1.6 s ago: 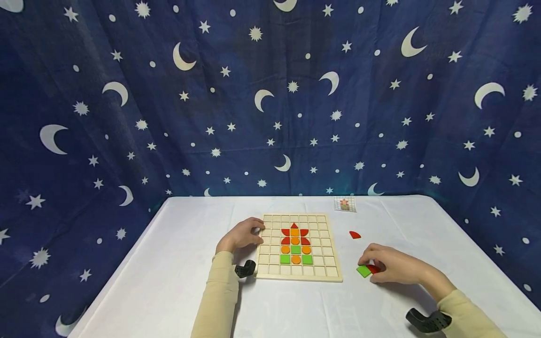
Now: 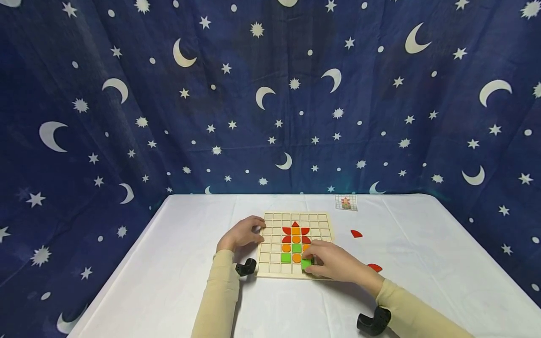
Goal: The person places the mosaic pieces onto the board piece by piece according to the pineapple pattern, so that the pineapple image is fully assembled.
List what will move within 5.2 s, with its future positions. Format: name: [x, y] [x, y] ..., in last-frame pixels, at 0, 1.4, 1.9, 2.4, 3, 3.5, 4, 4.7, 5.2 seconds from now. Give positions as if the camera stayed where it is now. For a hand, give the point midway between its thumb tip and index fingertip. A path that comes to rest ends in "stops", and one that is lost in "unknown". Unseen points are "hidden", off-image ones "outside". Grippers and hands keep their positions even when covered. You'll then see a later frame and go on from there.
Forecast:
red quarter-circle mosaic tile: [356, 234] hidden [355, 234] [354, 234] [351, 238] [349, 244] [338, 241] [310, 268] [309, 268]
right hand: [307, 269] [339, 235] [361, 235] [359, 239] [353, 243] [352, 247] [342, 247] [314, 272] [312, 273]

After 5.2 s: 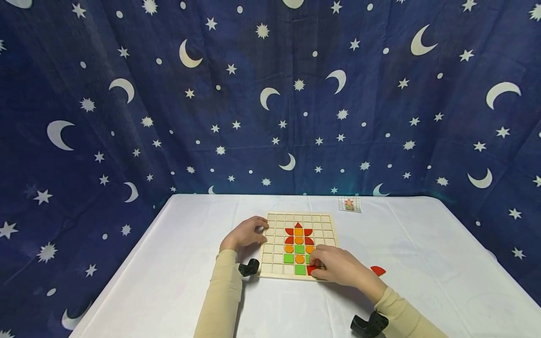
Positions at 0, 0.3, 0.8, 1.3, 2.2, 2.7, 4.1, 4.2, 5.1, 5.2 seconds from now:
red quarter-circle mosaic tile: [378, 270] [378, 270] [378, 270] [378, 270] [368, 267] [365, 260] [291, 268] stops
right hand: [315, 274] [315, 274] [330, 258] [382, 266] [374, 271] [366, 264] [294, 272] [294, 273] [289, 266] [289, 267]

